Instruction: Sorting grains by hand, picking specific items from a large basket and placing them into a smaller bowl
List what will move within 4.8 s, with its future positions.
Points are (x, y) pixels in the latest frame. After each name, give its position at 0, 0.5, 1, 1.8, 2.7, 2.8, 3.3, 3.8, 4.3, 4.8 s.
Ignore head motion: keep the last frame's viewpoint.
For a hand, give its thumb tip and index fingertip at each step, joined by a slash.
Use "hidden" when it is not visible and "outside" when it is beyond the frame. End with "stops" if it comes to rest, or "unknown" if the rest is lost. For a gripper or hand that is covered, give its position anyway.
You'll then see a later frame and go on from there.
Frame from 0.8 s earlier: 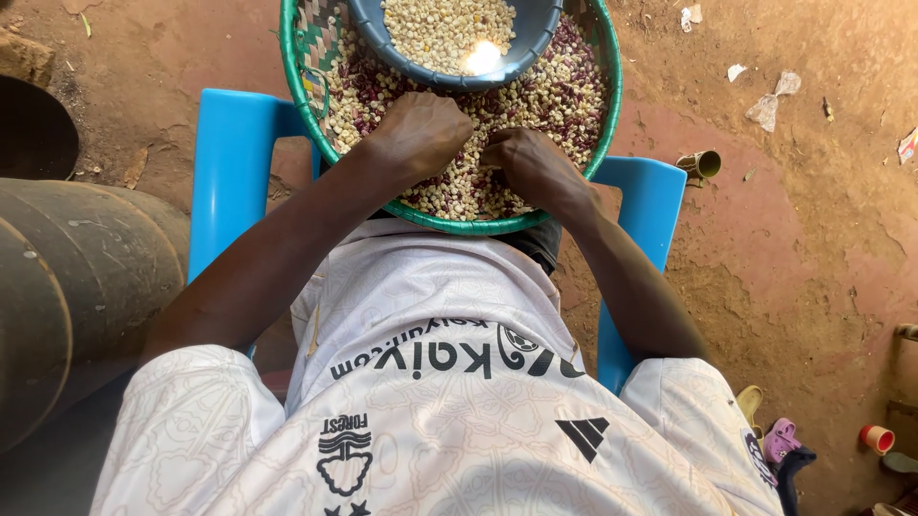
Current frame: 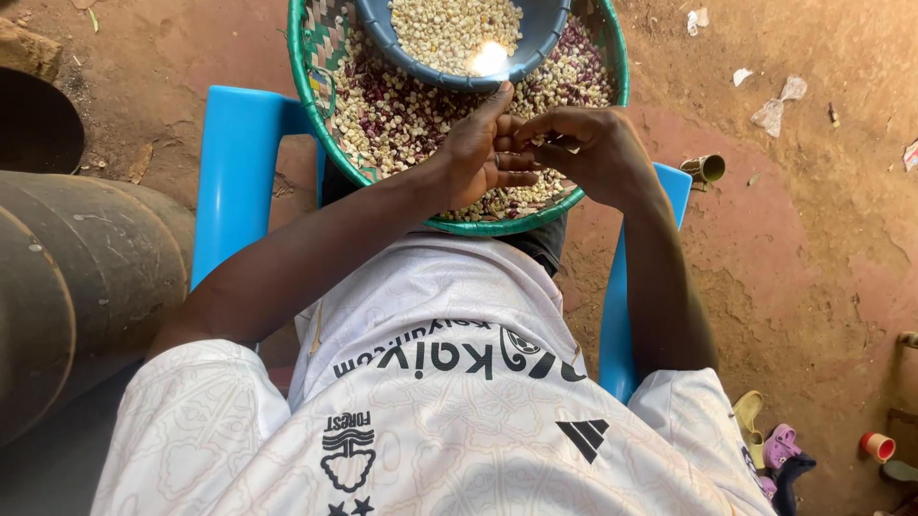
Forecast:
left hand: (507, 80)/(541, 132) (510, 84)/(544, 125) (479, 63)/(543, 130) (489, 65)/(551, 117) (515, 79)/(545, 116) (510, 84)/(533, 113) (511, 110)/(526, 109) (511, 105)/(520, 118) (505, 87)/(528, 122) (510, 85)/(544, 128)
right hand: (524, 153)/(518, 134) (534, 137)/(526, 118) (499, 162)/(488, 144) (546, 134)/(558, 117) (523, 139)/(527, 121) (551, 115)/(556, 113) (506, 159)/(525, 172) (512, 143)/(522, 169) (531, 132)/(524, 120) (555, 120)/(551, 108)

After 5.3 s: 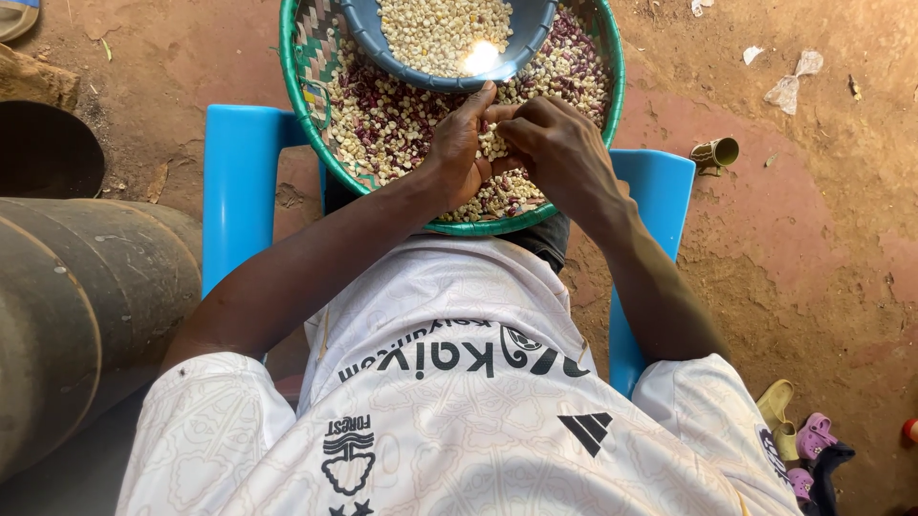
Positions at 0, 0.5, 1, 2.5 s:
left hand: (491, 85)/(509, 93) (486, 76)/(541, 130) (473, 68)/(532, 126) (483, 82)/(486, 125)
right hand: (505, 148)/(503, 132) (524, 126)/(523, 110) (507, 132)/(511, 121) (527, 177)/(529, 189)

